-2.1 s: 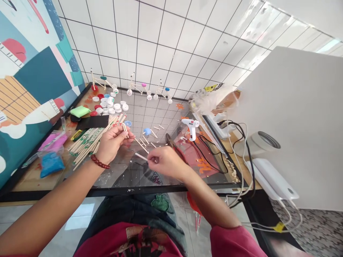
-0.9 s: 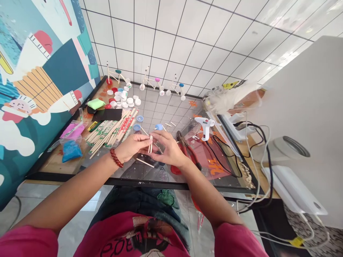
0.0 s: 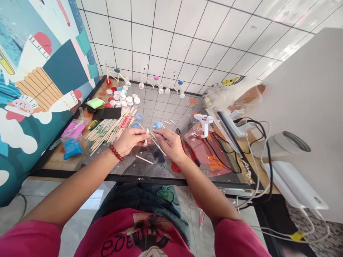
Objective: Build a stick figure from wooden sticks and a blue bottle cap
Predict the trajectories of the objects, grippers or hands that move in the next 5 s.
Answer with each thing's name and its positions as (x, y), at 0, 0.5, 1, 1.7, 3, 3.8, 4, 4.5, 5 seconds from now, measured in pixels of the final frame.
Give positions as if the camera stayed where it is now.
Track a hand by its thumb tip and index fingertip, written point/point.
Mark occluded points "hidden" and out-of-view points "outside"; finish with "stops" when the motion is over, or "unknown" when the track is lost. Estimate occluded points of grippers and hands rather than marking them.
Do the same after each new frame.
pair of short wooden sticks: (146, 137) (150, 141) (150, 140) (149, 139) (150, 139) (149, 134) (150, 135) (153, 131) (153, 142)
left hand: (154, 135)/(151, 135) (157, 141)/(154, 140) (155, 139)/(153, 139) (155, 138)/(153, 138) (156, 140)/(152, 140) (152, 134)/(151, 134) (151, 136)/(153, 131) (150, 135)/(149, 145) (157, 138)/(157, 144)
right hand: (156, 136)/(151, 135) (153, 137)/(152, 135) (146, 150)/(148, 126) (148, 147)/(148, 131) (150, 146)/(147, 131) (149, 140)/(150, 142) (153, 140)/(154, 145) (154, 138)/(156, 130) (155, 135)/(157, 139)

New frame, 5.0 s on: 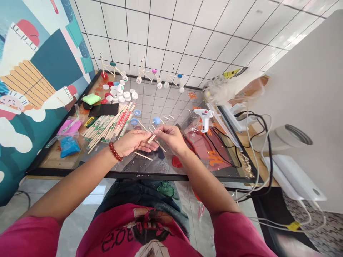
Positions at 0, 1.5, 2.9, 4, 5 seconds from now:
pair of short wooden sticks: (152, 138) (155, 127) (159, 136) stops
red-handled pliers: (186, 141) (184, 139) (173, 141) (171, 143) (172, 144)
left hand: (156, 135)/(156, 141) (156, 131)/(159, 133) (163, 142)/(163, 142) (162, 143)/(163, 142) (161, 143)/(162, 148)
right hand: (153, 131)/(156, 135) (183, 147)/(187, 146) (175, 158)/(169, 148) (175, 161)/(172, 156) (171, 155)/(175, 157)

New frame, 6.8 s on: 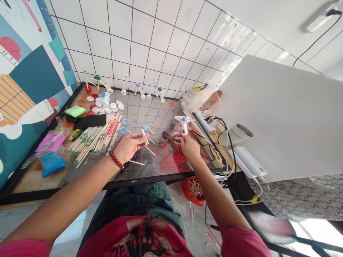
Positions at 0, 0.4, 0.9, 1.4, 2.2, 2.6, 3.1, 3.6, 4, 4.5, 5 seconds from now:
pair of short wooden sticks: (145, 136) (142, 134) (142, 135) (134, 132) (127, 148) stops
red-handled pliers: (174, 141) (173, 143) (183, 146) stops
left hand: (148, 138)/(147, 136) (147, 135)/(145, 135) (149, 138)/(145, 138) (134, 138)/(131, 142) (125, 138)/(121, 144) (128, 142)/(125, 145) (129, 145)/(126, 144) (131, 150)/(127, 148) (146, 128)/(142, 123) (151, 130)/(147, 125) (152, 131)/(148, 126)
right hand: (179, 138)/(181, 140) (173, 137)/(174, 139) (145, 142)/(144, 142) (150, 140)/(150, 140) (154, 135)/(154, 137) (159, 131)/(159, 132) (163, 128)/(163, 129) (161, 129)/(160, 130) (160, 128)/(159, 128) (158, 129)/(159, 124) (158, 129)/(156, 130)

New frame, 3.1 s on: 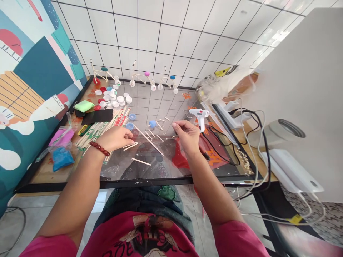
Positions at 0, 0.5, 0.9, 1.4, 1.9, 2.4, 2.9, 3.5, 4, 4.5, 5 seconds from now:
blue bottle cap with attached stick: (152, 124) (152, 124) (152, 124) (154, 121) (156, 125) (144, 116) (145, 119) (145, 119) (138, 115) (144, 120) (147, 123)
left hand: (134, 142)/(132, 141) (136, 148)/(132, 145) (153, 123)/(149, 117) (158, 126)/(155, 120) (160, 127)/(156, 121) (147, 118)/(144, 114) (148, 121)/(147, 117) (148, 120)/(145, 116) (142, 116)/(138, 113) (146, 121)/(144, 117) (149, 125)/(147, 121)
right hand: (173, 124)/(173, 125) (170, 125)/(170, 126) (170, 124)/(168, 123) (167, 125)/(168, 119) (166, 125)/(164, 127) (162, 131)/(160, 132) (152, 148)/(153, 147) (154, 145)/(154, 148) (166, 129)/(162, 130) (157, 130)/(155, 131) (157, 129)/(154, 130)

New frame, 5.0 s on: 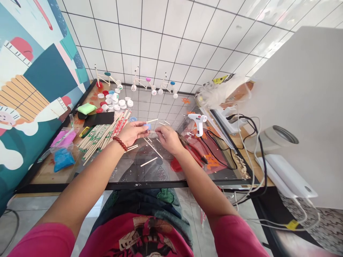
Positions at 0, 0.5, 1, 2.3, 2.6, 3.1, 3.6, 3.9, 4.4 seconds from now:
blue bottle cap with attached stick: (147, 126) (150, 127) (147, 127) (150, 121) (149, 118) (145, 116) (146, 115) (144, 117) (142, 117)
short thin wooden stick: (152, 132) (154, 134) (152, 137) (152, 136) (151, 139) (151, 119) stops
left hand: (150, 128)/(148, 124) (150, 133)/(149, 124) (150, 132)/(149, 127) (155, 121)/(152, 122) (152, 115)/(148, 119) (145, 112)/(146, 115) (145, 114)/(146, 114) (148, 121)/(146, 115) (147, 120)/(144, 114)
right hand: (157, 132)/(154, 133) (155, 134)/(152, 134) (157, 135)/(154, 136) (157, 134)/(154, 135) (154, 137)/(153, 139) (155, 119)/(152, 120) (154, 121)/(150, 121) (153, 122)/(149, 122) (152, 120)/(153, 117)

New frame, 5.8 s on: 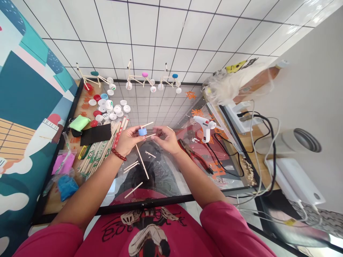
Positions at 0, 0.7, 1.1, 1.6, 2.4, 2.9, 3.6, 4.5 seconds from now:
blue bottle cap with attached stick: (142, 132) (147, 134) (146, 135) (146, 135) (148, 136) (146, 136) (150, 140) (150, 143)
short thin wooden stick: (151, 136) (152, 149) stops
left hand: (148, 138)/(145, 128) (149, 142)/(148, 130) (149, 142)/(149, 131) (149, 142)/(148, 130) (149, 137)/(149, 132) (151, 140)/(149, 130) (154, 143)/(154, 135) (152, 138)/(150, 139)
right hand: (152, 136)/(152, 129) (156, 130)/(156, 129) (155, 131)/(156, 131) (154, 133)/(155, 125) (153, 133)/(153, 133) (158, 132)/(155, 126) (159, 135)/(156, 127) (155, 136)/(155, 132)

